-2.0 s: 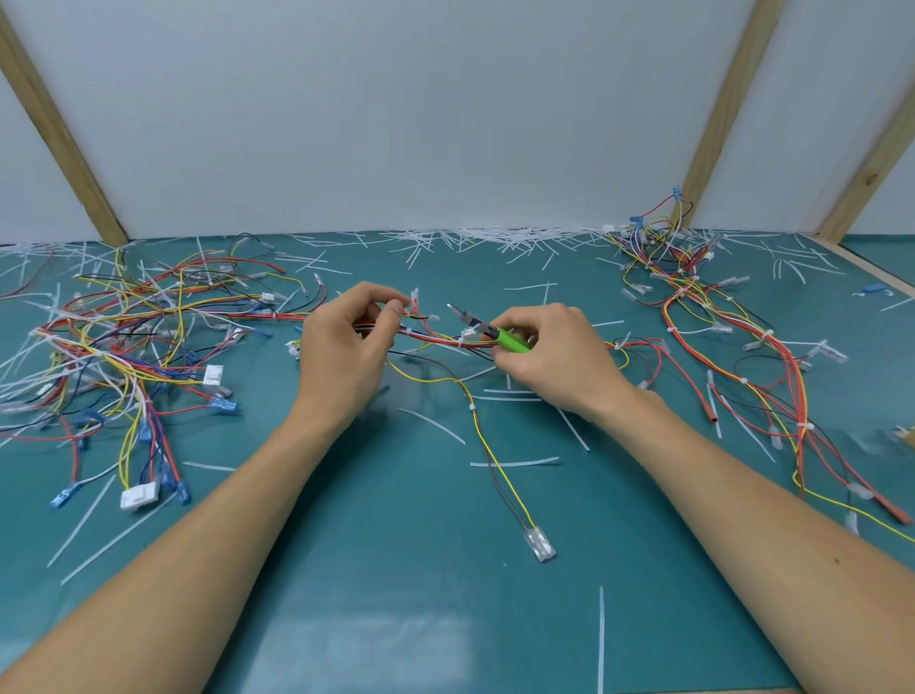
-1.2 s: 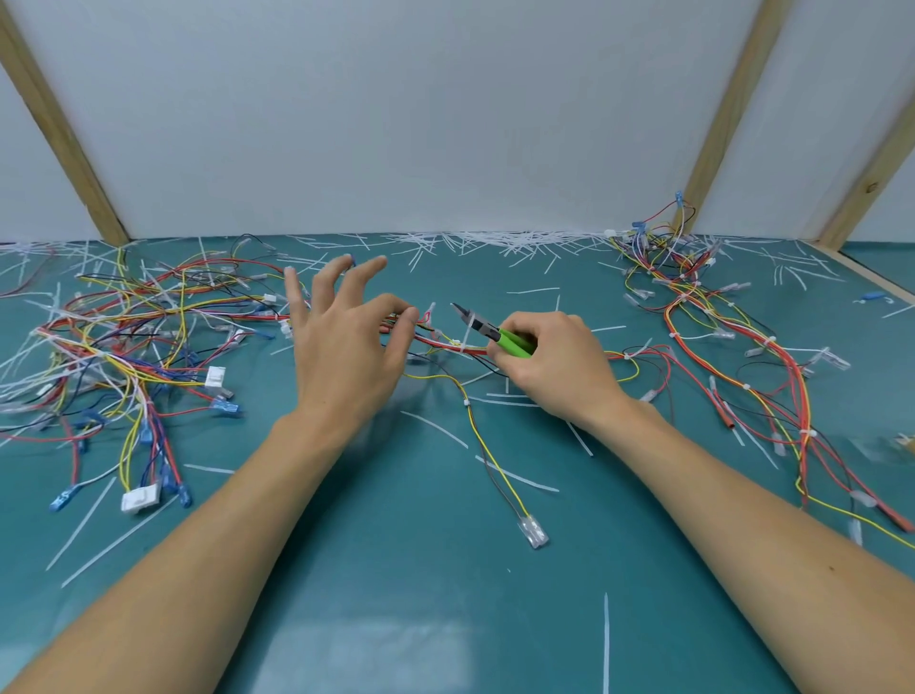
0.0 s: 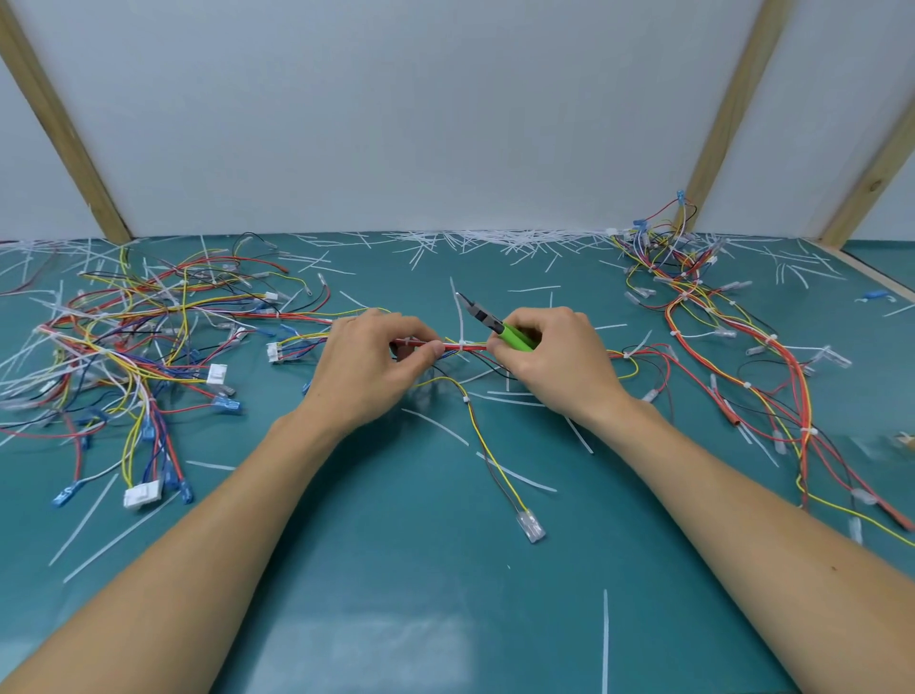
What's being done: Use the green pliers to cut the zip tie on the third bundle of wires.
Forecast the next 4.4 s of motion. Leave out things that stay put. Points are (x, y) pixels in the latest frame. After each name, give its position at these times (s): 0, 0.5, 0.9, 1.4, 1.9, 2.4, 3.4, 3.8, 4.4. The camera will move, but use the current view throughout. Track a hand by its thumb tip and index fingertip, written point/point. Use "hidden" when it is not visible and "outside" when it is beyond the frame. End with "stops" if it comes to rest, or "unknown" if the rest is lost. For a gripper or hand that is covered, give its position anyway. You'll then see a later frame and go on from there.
green-handled cutting pliers: (506, 333) (507, 341) (507, 343) (503, 346) (503, 346) (504, 346) (505, 354) stops
left hand: (442, 341)/(442, 348) (439, 351)/(435, 354) (426, 345)/(423, 348) (434, 345)/(430, 346) stops
right hand: (491, 339)/(512, 358) (491, 350)/(502, 349) (486, 358)/(511, 341) (472, 361)/(501, 343) (469, 352)/(501, 350) (469, 348)/(510, 354) (471, 348)/(519, 376) stops

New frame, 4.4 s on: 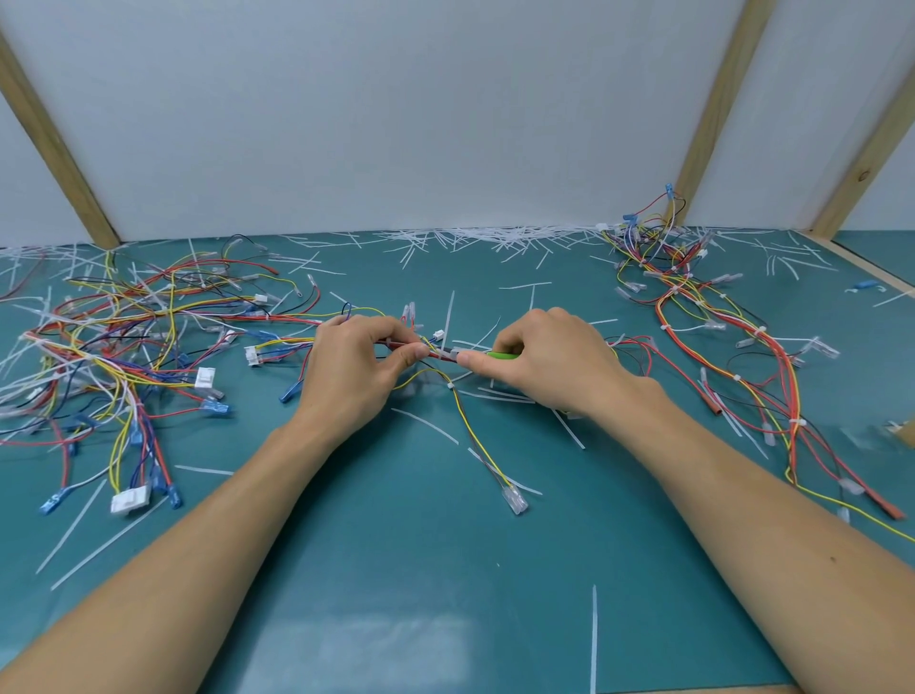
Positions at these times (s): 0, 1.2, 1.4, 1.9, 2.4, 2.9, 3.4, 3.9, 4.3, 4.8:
green-handled cutting pliers: (495, 355) (495, 355) (494, 355) (495, 355) (495, 355) (495, 355) (495, 351) (524, 291) (524, 306) (520, 311)
zip-tied multicolored wire bundle: (440, 355) (440, 357) (440, 356) (441, 357) (441, 356) (441, 356) (440, 353) (438, 338) (406, 302) (409, 339)
left hand: (426, 343)/(420, 347) (427, 345)/(423, 348) (426, 345)/(422, 348) (427, 345)/(423, 349) (426, 345)/(422, 347) (426, 344)/(422, 348) (424, 342)/(420, 345) (420, 327)/(420, 335) (382, 292)/(382, 301) (394, 313)/(380, 320)
right hand: (461, 353)/(513, 372) (460, 352)/(518, 372) (459, 353)/(519, 373) (458, 354)/(521, 372) (457, 354)/(520, 374) (457, 353)/(524, 372) (456, 346)/(517, 372) (519, 268)/(522, 333) (510, 316)/(507, 317) (500, 328)/(504, 341)

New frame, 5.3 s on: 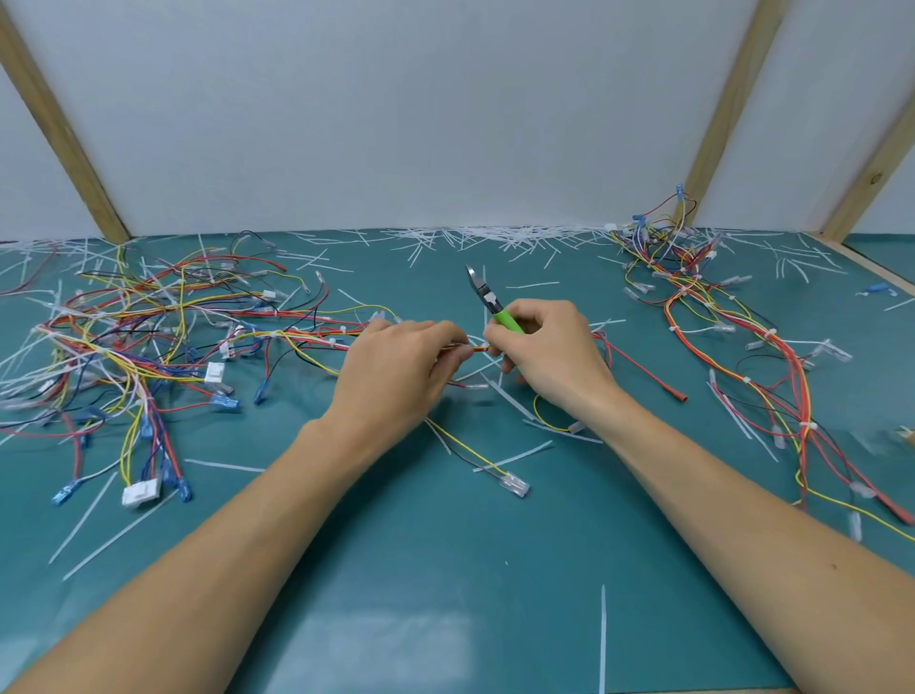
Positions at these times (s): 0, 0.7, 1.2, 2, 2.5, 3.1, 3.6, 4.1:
green-handled cutting pliers: (503, 318) (550, 293) (515, 323) (509, 332) (508, 334) (506, 337) stops
left hand: (469, 343)/(460, 347) (448, 343)/(447, 359) (430, 332)/(434, 353) (428, 330)/(436, 349) (428, 333)/(436, 349) (430, 334)/(436, 353) stops
right hand: (492, 330)/(492, 344) (527, 261)/(526, 301) (484, 318)/(509, 338) (481, 335)/(508, 332) (480, 336)/(506, 328) (476, 336)/(496, 331) (475, 335)/(490, 333) (474, 340)/(489, 343)

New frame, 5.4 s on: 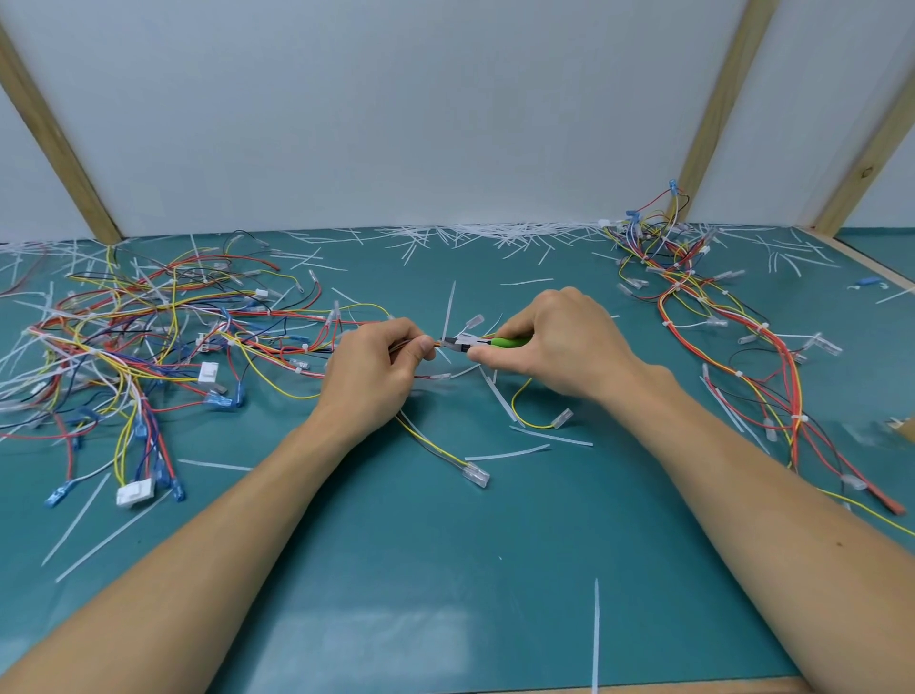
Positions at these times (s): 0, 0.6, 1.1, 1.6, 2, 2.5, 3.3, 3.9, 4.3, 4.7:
green-handled cutting pliers: (500, 342) (496, 335) (476, 315) (603, 254) (537, 289) (521, 306) (512, 322) (533, 293) (497, 340) (501, 344)
zip-tied multicolored wire bundle: (436, 343) (435, 339) (430, 330) (418, 317) (395, 309) (433, 330) (449, 345) (426, 350) stops
left hand: (424, 336)/(427, 359) (424, 332)/(428, 354) (418, 324)/(426, 343) (397, 313)/(420, 319) (373, 299)/(397, 321) (401, 327)/(433, 293) (430, 343)/(440, 338) (417, 336)/(425, 360) stops
right hand: (466, 341)/(483, 347) (465, 330)/(486, 345) (464, 308)/(477, 343) (615, 214)/(585, 259) (512, 303)/(509, 299) (494, 320)/(512, 343) (481, 341)/(491, 352) (496, 293)/(523, 304) (465, 352)/(494, 337) (474, 350)/(494, 337)

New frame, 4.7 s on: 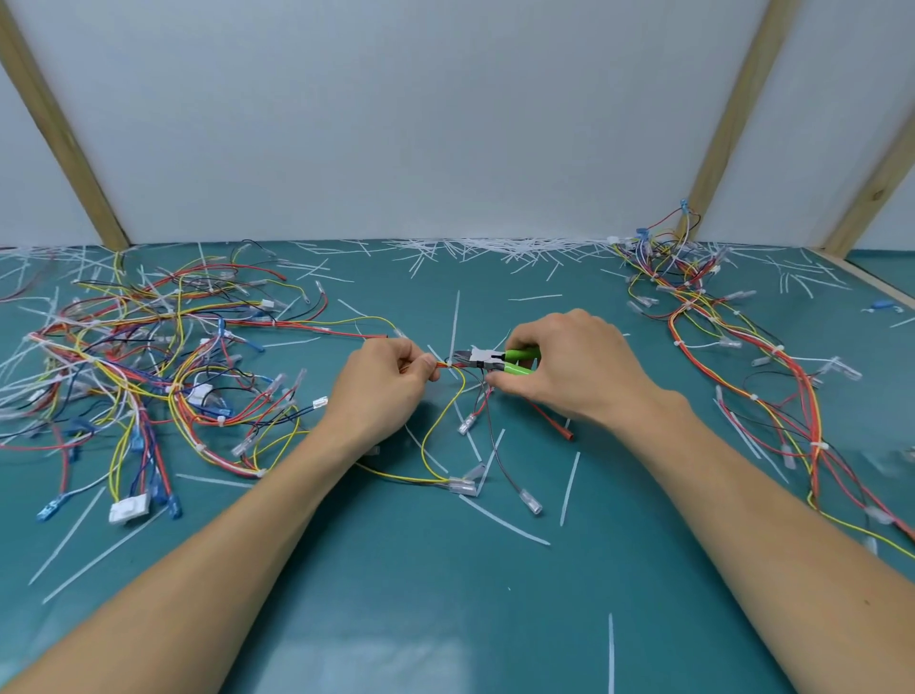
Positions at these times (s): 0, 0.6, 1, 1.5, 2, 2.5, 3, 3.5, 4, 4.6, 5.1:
green-handled cutting pliers: (510, 361) (508, 360) (506, 361) (511, 352) (508, 366) (510, 366) (510, 366) (510, 369) (510, 369) (510, 365) (542, 332)
right hand: (483, 366)/(503, 353) (490, 364)/(500, 354) (487, 363)/(497, 354) (484, 352)/(514, 367) (487, 368)/(494, 361) (492, 370)/(499, 363) (492, 372)/(505, 373) (492, 377)/(518, 385) (494, 376)/(526, 388) (493, 369)/(506, 374) (513, 326)/(539, 343)

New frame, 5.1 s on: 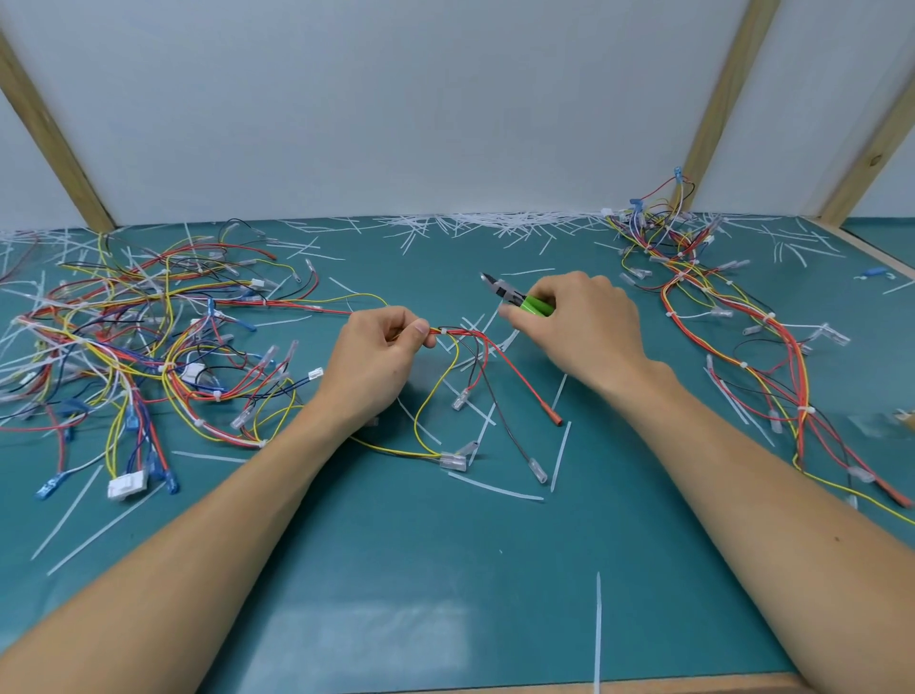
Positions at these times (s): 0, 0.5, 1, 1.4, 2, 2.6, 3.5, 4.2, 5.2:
green-handled cutting pliers: (532, 303) (527, 331) (528, 353) stops
zip-tied multicolored wire bundle: (433, 332) (438, 331) (440, 308) (434, 299) (433, 312) (431, 302) (441, 309) (475, 266) (493, 274)
left hand: (421, 320)/(430, 348) (427, 317)/(435, 344) (424, 303)/(436, 318) (416, 296)/(427, 310) (422, 323)/(420, 327) (437, 310)/(425, 300) (452, 318)/(426, 274) (401, 300)/(410, 309) (412, 294)/(416, 307)
right hand: (504, 299)/(530, 316) (491, 323)/(518, 325) (472, 289)/(466, 337) (479, 284)/(469, 315) (544, 257)/(537, 270) (507, 277)/(489, 274) (470, 314)/(457, 296) (534, 285)/(515, 253) (516, 267)/(512, 275)

